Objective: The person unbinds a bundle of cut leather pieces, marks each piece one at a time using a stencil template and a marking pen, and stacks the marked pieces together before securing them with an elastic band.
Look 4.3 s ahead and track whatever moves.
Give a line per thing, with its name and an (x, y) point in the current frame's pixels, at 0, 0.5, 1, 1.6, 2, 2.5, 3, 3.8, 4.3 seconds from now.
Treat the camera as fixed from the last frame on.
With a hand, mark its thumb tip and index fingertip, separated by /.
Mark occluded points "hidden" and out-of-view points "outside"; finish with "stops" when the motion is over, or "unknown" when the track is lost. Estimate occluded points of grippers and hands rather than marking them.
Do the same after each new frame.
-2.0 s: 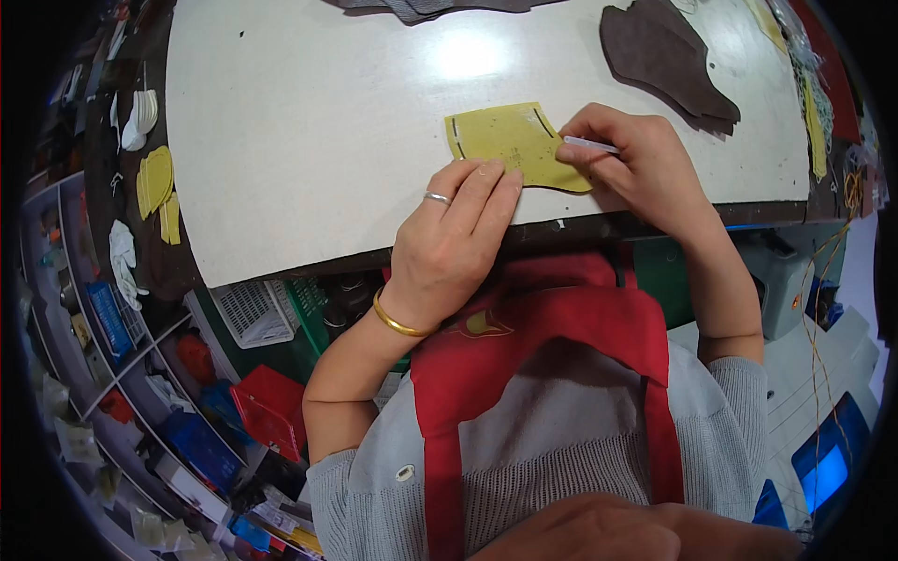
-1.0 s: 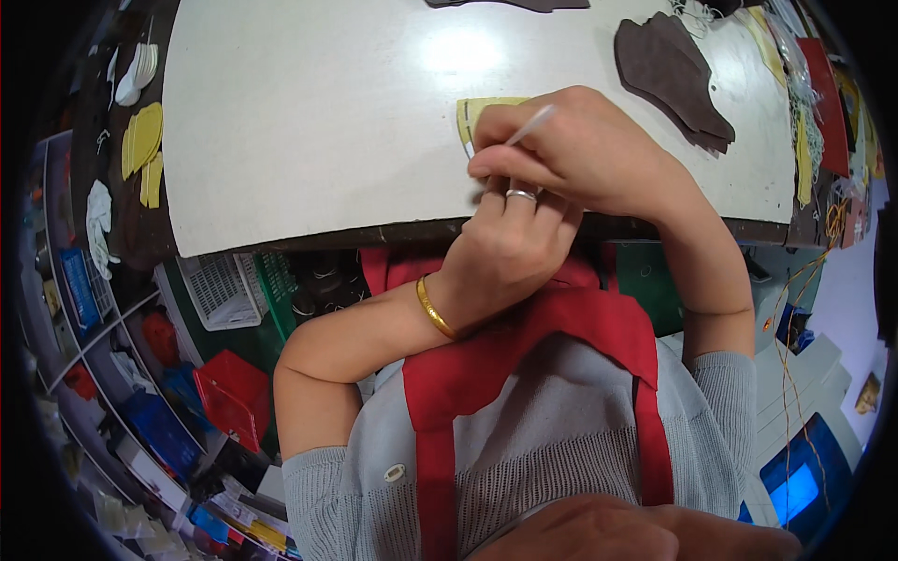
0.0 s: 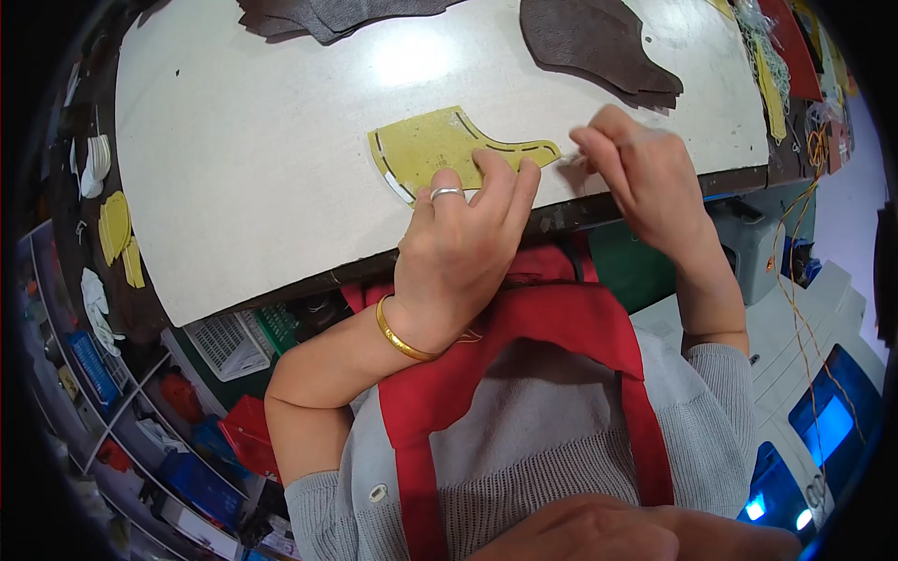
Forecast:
yellow stencil template: (441, 147) (554, 51) (465, 137) (435, 151) (434, 149) (390, 143) (437, 150) (437, 141) (656, 5)
white marking pen: (578, 154) (621, 59) (552, 116) (527, 107) (548, 138) (419, 144) (515, 65) (492, 115) (714, 45)
brown leather piece: hidden (542, 87) (593, 45) (593, 45) (593, 45) (593, 45) (593, 45) (593, 45) hidden
brown leather piece: hidden outside (395, 155) (469, 184) hidden hidden hidden hidden (594, 45)
left hand: (492, 198)/(513, 163) (436, 80)/(445, 47) (430, 220)/(441, 196) (427, 218)/(444, 175) (439, 211)/(482, 165) (504, 230)/(501, 180) (502, 205)/(516, 165) (470, 189)/(485, 162) outside
right hand: (572, 131)/(590, 136) (598, 83)/(597, 76) (522, 132)/(522, 118) (514, 132)/(521, 117) (540, 146)/(553, 125) (392, 185)/(406, 163) (461, 84)/(467, 87) (496, 127)/(519, 115) (687, 46)/(670, 45)

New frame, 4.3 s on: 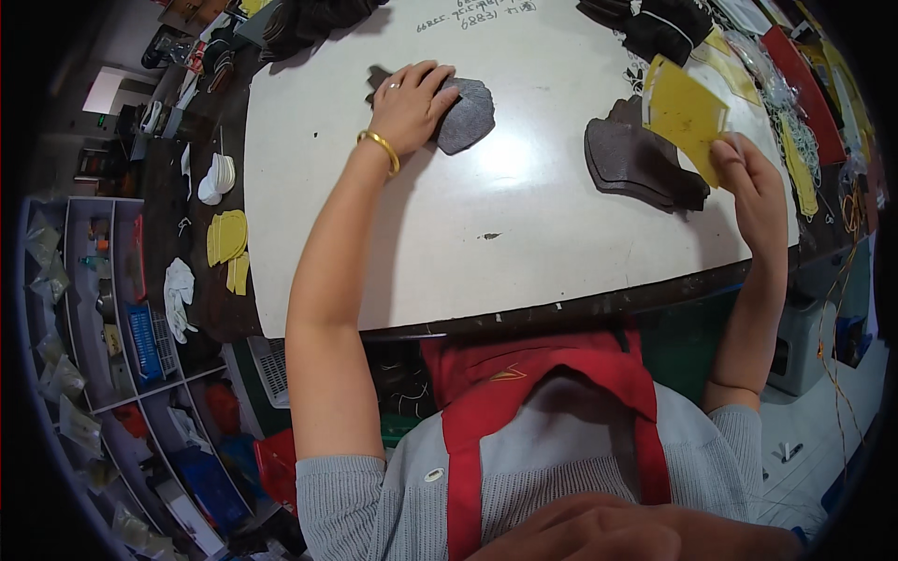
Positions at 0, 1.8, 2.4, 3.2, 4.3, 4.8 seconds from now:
yellow stencil template: (686, 118) (520, 257) (519, 253) (471, 258) (515, 253) (589, 185)
white marking pen: (732, 144) (562, 219) (568, 206) (479, 228) (525, 215) (634, 153)
stack of brown leather pieces: (446, 109) (416, 172) stops
left hand: (459, 96)/(454, 71) (491, 295)/(497, 277) (500, 298)/(525, 267) (538, 311)/(542, 276) (519, 289)/(527, 270) (505, 225)/(497, 206)
right hand: (709, 151)/(700, 151) (537, 227)/(539, 215) (552, 237)/(554, 209) (452, 250)/(468, 234) (543, 227)/(554, 209) (607, 178)/(615, 161)

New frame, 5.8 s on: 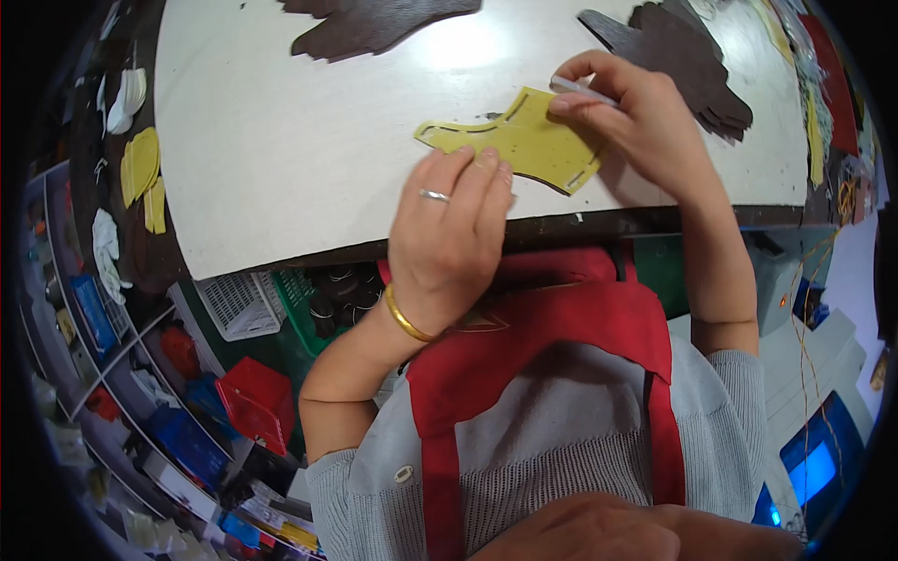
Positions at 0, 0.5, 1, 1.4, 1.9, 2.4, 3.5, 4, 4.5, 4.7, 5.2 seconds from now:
yellow stencil template: (528, 140) (533, 136) (470, 142) (532, 134) (532, 131) (693, 53) (528, 130) (463, 143) (521, 133) (530, 126) (533, 133)
white marking pen: (585, 93) (674, 72) (494, 110) (662, 109) (613, 66) (765, 66) (596, 87) (508, 78) (618, 72) (665, 108) (579, 57)
brown leather piece: (539, 182) hidden hidden hidden hidden (663, 56) stops
brown leather piece: hidden hidden hidden (394, 18) (394, 18) (481, 46) hidden hidden hidden hidden hidden
left hand: (505, 203)/(503, 162) (514, 211)/(545, 171) (549, 217)/(550, 183) (533, 205)/(550, 176) (527, 193)/(544, 170) (497, 134)/(495, 89) (499, 196)/(526, 161) (552, 215)/(556, 181) (541, 208)/(559, 171) (540, 204)/(559, 170) (523, 186)/(538, 164)
right hand: (561, 108)/(566, 83) (614, 65)/(611, 51) (458, 118)/(477, 104) (611, 100)/(612, 104) (590, 84)/(598, 77) (735, 67)/(724, 52) (576, 109)/(584, 76) (438, 118)/(456, 112) (558, 77)/(569, 76) (613, 93)/(625, 101) (577, 78)/(579, 76)

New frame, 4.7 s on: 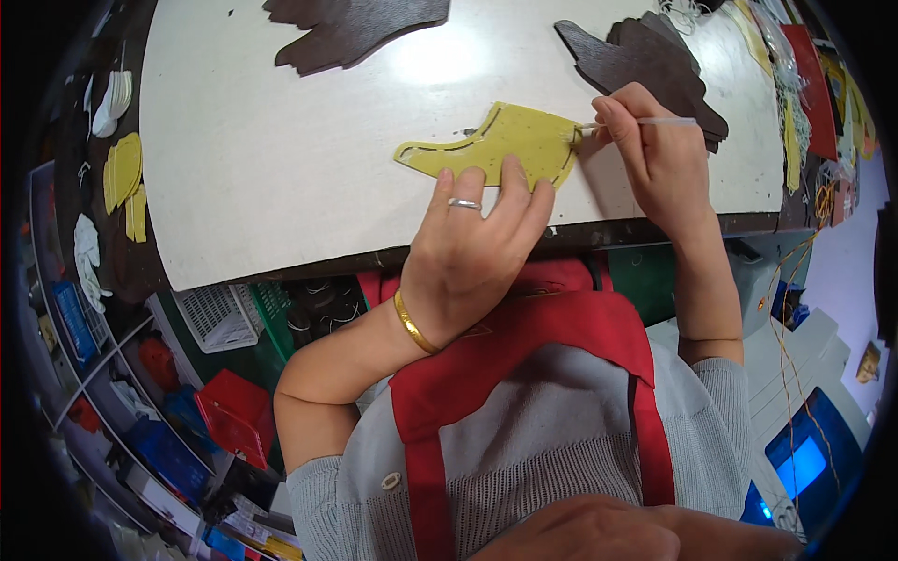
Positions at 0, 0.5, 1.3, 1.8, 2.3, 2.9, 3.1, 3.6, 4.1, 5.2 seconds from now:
yellow stencil template: (505, 142) (508, 148) (508, 144) (491, 147) (495, 141) (436, 153) (494, 145) (497, 138) (504, 138) (492, 144)
white marking pen: (638, 122) (555, 73) (575, 96) (542, 93) (591, 79) (447, 113) (525, 77) (624, 149) (522, 113) (542, 109)
brown leather piece: (362, 34) (362, 34) (466, 133) hidden hidden hidden hidden hidden hidden (628, 75)
left hand: (514, 217)/(533, 184) (498, 200)/(512, 178) (500, 249)/(494, 186) (480, 222)/(472, 175) (477, 210)/(505, 168) (506, 221)/(517, 179) (498, 209)/(518, 173) (500, 213)/(517, 172) (481, 183)/(496, 149) (486, 222)/(471, 170)
right hand: (588, 108)/(599, 116) (552, 94)/(555, 91) (546, 97)/(542, 87) (525, 105)/(528, 89) (561, 95)/(571, 75) (408, 136)/(440, 113) (486, 90)/(513, 74) (560, 141)/(578, 143) (538, 120)/(552, 114) (523, 113)/(530, 100)

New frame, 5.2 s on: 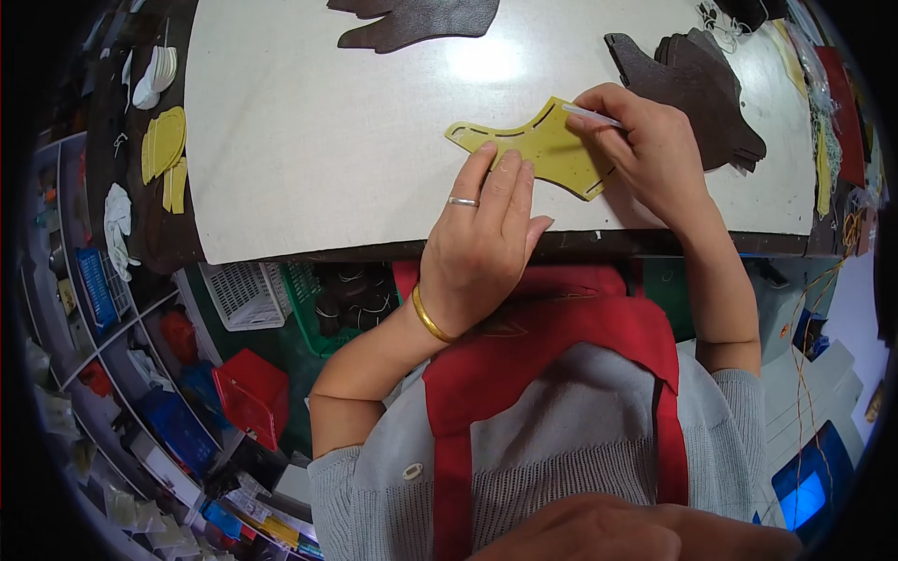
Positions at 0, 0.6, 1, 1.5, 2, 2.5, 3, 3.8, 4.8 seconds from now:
yellow stencil template: (544, 146) (552, 147) (554, 143) (522, 147) (550, 142) (555, 140) (750, 90) (536, 155) (460, 145)
white marking pen: (593, 116) (624, 132) (647, 93) (533, 106) (679, 139) (600, 86) (812, 134) (580, 119) (499, 125)
brown leather piece: hidden hidden hidden hidden (424, 20) (424, 20) (496, 71) hidden hidden
left hand: (533, 222)/(524, 170) (515, 198)/(550, 163) (539, 211)/(559, 172) (549, 214)/(559, 175) (547, 206)/(570, 168) (537, 194)/(558, 166) (492, 131)/(487, 87) (524, 224)/(519, 175) (538, 222)/(543, 192)
right hand: (576, 119)/(582, 107) (605, 130)/(615, 120) (595, 86)/(595, 85) (496, 120)/(513, 102) (635, 121)/(645, 131) (598, 108)/(606, 110) (786, 106)/(775, 97) (565, 124)/(571, 111) (463, 136)/(478, 117)

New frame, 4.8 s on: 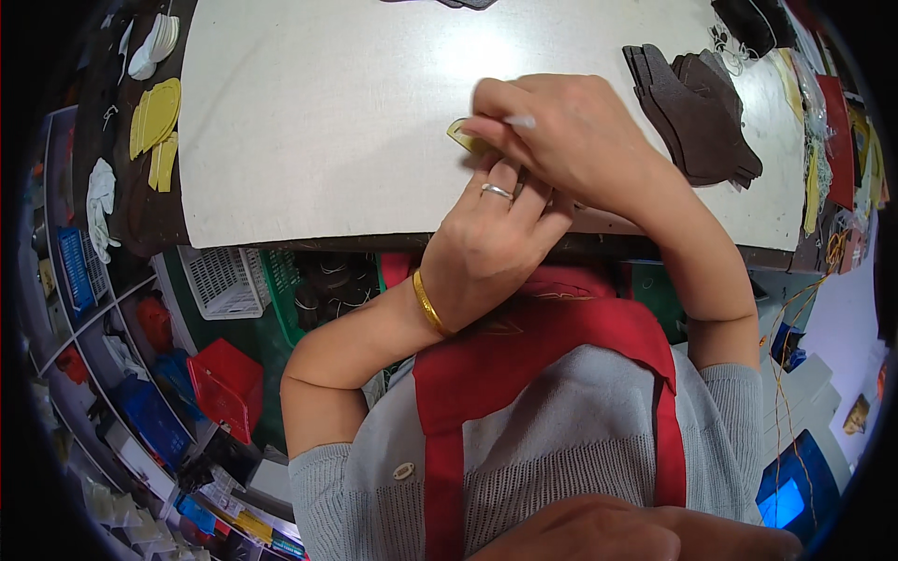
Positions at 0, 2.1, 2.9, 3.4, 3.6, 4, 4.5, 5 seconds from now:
yellow stencil template: (471, 139) (545, 148) (549, 148) (555, 144) (554, 139) (547, 135) (698, 117) (558, 154)
white marking pen: (515, 122) (589, 112) (556, 118) (595, 84) (676, 136) (679, 148) (743, 133) (618, 125)
brown leather piece: hidden hidden hidden hidden hidden hidden (671, 125) (687, 107)
brown leather piece: hidden (482, 26) (482, 26) (482, 26) (482, 26) (482, 26) (486, 22) (545, 131)
left hand: (544, 221)/(552, 193) (530, 225)/(530, 171) (537, 207)/(557, 177) (540, 210)/(563, 181) (541, 206)/(563, 181) (540, 207)/(557, 178) (493, 92)/(504, 58) (529, 225)/(539, 180)
right hand: (478, 129)/(493, 112) (580, 123)/(585, 106) (554, 100)/(547, 83) (555, 92)/(575, 88) (633, 121)/(634, 128) (614, 147)/(618, 147) (734, 127)/(729, 120) (591, 122)/(590, 113)

